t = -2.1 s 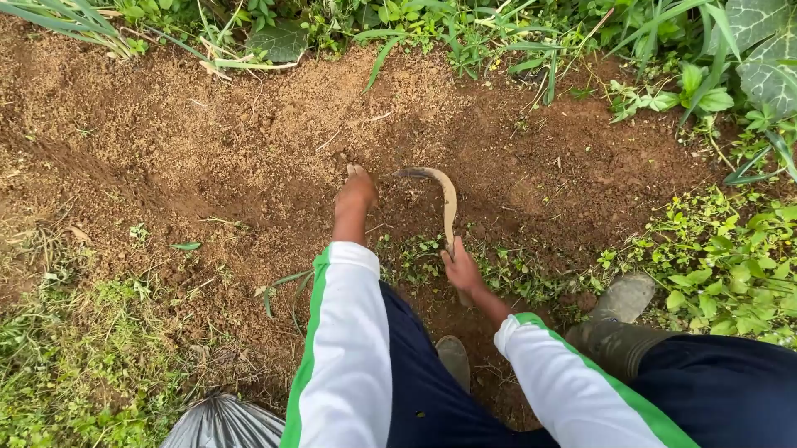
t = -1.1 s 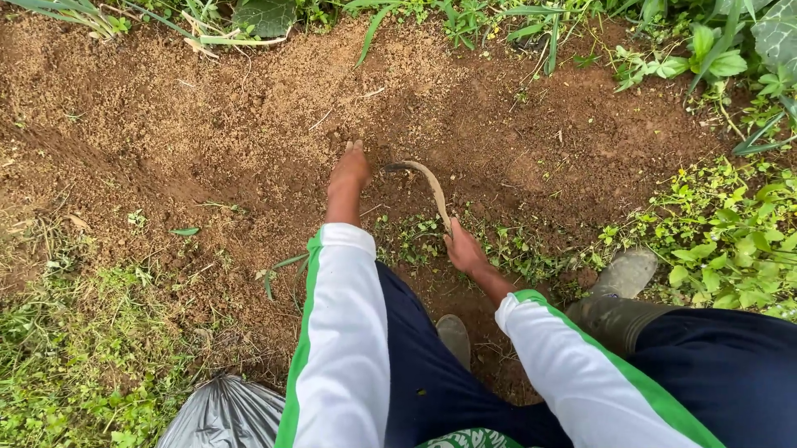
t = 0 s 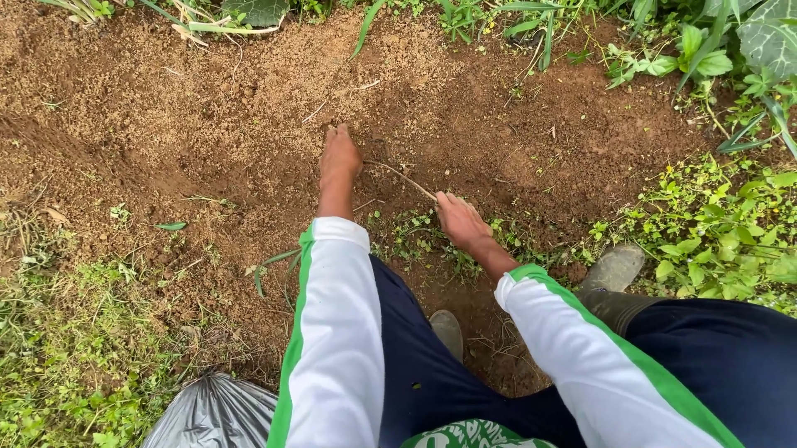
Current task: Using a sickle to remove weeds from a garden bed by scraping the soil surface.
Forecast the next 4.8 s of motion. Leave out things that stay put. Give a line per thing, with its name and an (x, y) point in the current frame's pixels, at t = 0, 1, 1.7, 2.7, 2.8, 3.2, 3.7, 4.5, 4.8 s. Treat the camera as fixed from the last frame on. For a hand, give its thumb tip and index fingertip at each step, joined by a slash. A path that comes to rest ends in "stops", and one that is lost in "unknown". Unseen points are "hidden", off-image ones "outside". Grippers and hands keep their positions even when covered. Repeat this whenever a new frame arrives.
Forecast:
curved sickle with wooden handle: (413, 183) (504, 125) (546, 154) (575, 137) (577, 138) (563, 146) (551, 164) stops
left hand: (348, 159)/(346, 131) (412, 124)/(406, 110) (455, 176)/(449, 174) (454, 176)/(468, 112) (452, 186)/(470, 113) (444, 134)/(452, 142) (455, 143)/(462, 130) (470, 157)/(474, 153) (469, 156)/(470, 145)
right hand: (439, 212)/(438, 199) (547, 148)/(554, 127) (594, 172)/(628, 184) (623, 170)/(648, 181) (629, 170)/(650, 176) (619, 177)/(643, 188) (603, 190)/(620, 193) (609, 189)/(630, 202) (611, 185)/(633, 201)

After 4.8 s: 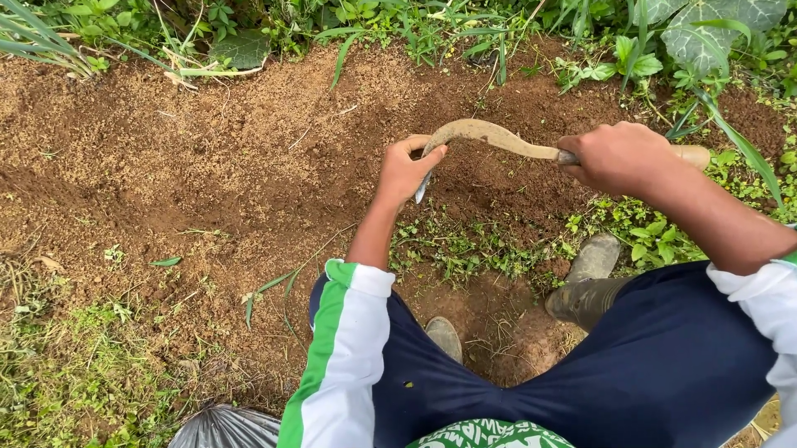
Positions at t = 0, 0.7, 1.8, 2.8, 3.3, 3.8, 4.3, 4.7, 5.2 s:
curved sickle with wooden handle: (517, 146) (521, 132) (528, 119) (532, 111) (544, 110) (568, 76) (517, 102) stops
left hand: (445, 152)/(445, 143) (438, 146)/(437, 142) (432, 146)/(435, 144) (431, 143)/(433, 138) (432, 142)/(434, 136) (421, 140)/(421, 136) (407, 138)/(415, 131) (405, 140)/(406, 134) (403, 138)/(407, 135)
right hand: (571, 163)/(591, 175) (570, 153)/(592, 162) (570, 150)/(592, 151) (573, 146)/(588, 146) (586, 142)/(593, 142) (582, 123)/(614, 131) (555, 142)/(582, 145) (549, 138)/(577, 148) (550, 140)/(575, 140)

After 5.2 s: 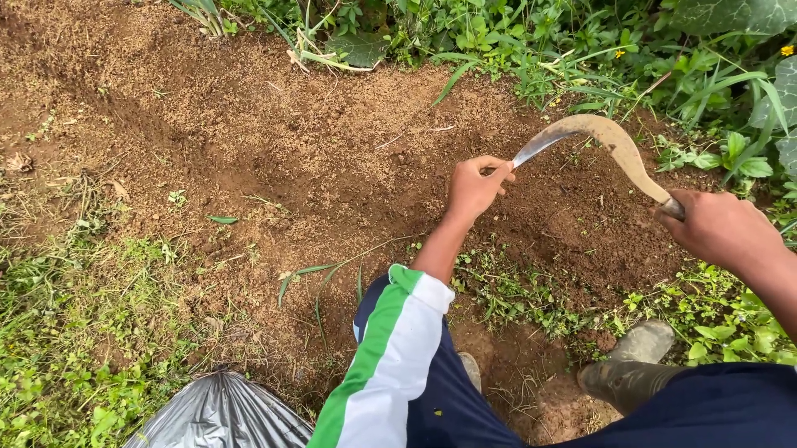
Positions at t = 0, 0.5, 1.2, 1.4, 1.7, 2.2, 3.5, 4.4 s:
curved sickle with wooden handle: (634, 168) (638, 174) (613, 191) (621, 205) (747, 142) (716, 156) (543, 216) (615, 213)
left hand: (508, 170)/(512, 168) (500, 152)/(500, 175) (512, 164)/(505, 170) (512, 147)/(497, 169) (533, 163)/(542, 163) (527, 202)/(550, 191) (542, 198)/(534, 175) (542, 196)/(531, 175)
right hand: (655, 213)/(679, 220) (655, 219)/(682, 229) (642, 233)/(667, 243) (663, 249)/(672, 255) (733, 198)/(740, 198) (684, 213)/(688, 207) (513, 255)/(527, 246) (553, 236)/(569, 236)

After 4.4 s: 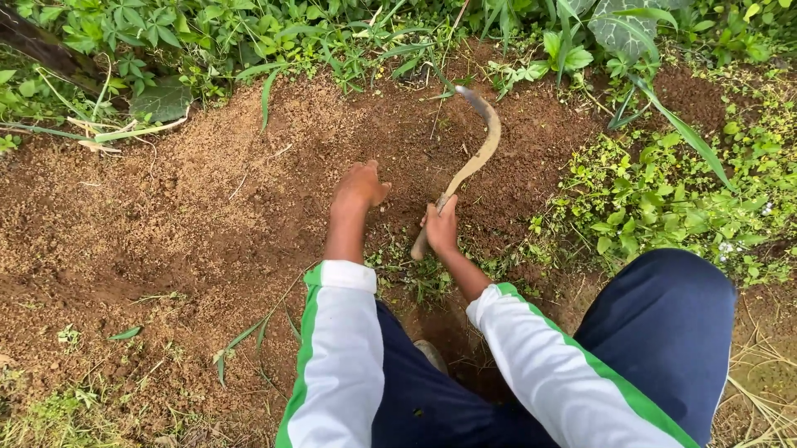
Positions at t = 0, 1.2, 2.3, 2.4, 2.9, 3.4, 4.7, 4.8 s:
curved sickle with wooden handle: (477, 162) (444, 176) (437, 219) (433, 228) (427, 206) (424, 219) (452, 245) (443, 245)
left hand: (388, 189)/(373, 169) (390, 188)/(374, 168) (392, 188)/(379, 170) (393, 189)/(379, 171) (355, 179)/(341, 154) (387, 241)/(380, 231) (422, 291)/(393, 278) (426, 286)/(395, 276)
right hand: (431, 210)/(450, 200) (420, 227)/(428, 216) (426, 261)/(431, 249) (428, 272)/(437, 253) (449, 196)/(476, 218) (461, 213)/(472, 220) (500, 260)/(490, 243) (493, 252)/(490, 238)

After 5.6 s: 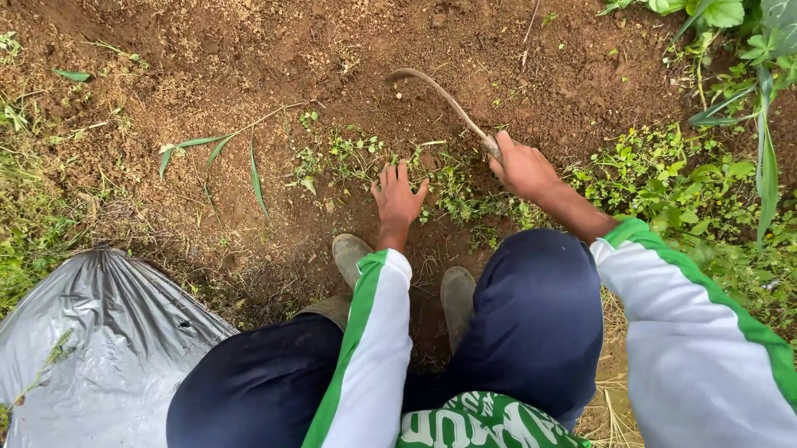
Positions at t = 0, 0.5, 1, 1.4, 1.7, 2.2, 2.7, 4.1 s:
curved sickle with wooden handle: (460, 112) (502, 160) (539, 170) (514, 143) (545, 183) (561, 198) (535, 173) (555, 181)
left hand: (427, 181)/(405, 162) (438, 189)/(426, 161) (444, 190)/(431, 163) (451, 196)/(445, 169) (456, 192)/(451, 157) (448, 198)/(445, 174) (450, 197)/(442, 180) (462, 210)/(466, 171)
right hand: (486, 165)/(497, 156) (535, 204)/(542, 197) (573, 217)/(578, 212) (553, 190)/(559, 186) (584, 221)/(586, 217) (605, 225)/(603, 229) (568, 211)/(570, 212) (590, 213)/(587, 222)

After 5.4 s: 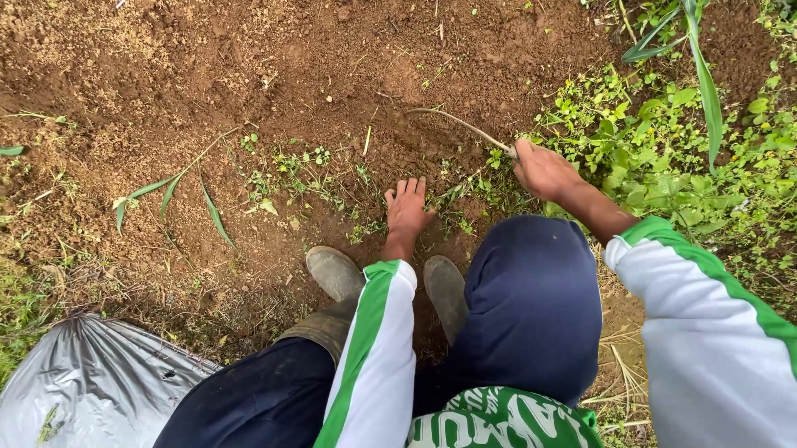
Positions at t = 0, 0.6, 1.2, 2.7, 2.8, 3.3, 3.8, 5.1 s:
curved sickle with wooden handle: (478, 132) (481, 129) (496, 152) (557, 182) (569, 168) (579, 141) (632, 137) (595, 141)
left hand: (430, 209)/(423, 181) (427, 207)/(419, 184) (427, 205)/(419, 183) (429, 110)/(410, 131) (439, 73)/(418, 93) (524, 42)/outside (509, 82)/(563, 15) (469, 101)/(530, 48)
right hand: (520, 164)/(519, 163) (519, 167)/(518, 164) (537, 185)/(539, 181) (599, 211)/(586, 207) (581, 201)/(572, 202) (553, 178)/(549, 176) (569, 171)/(560, 175) (549, 167)/(547, 167)

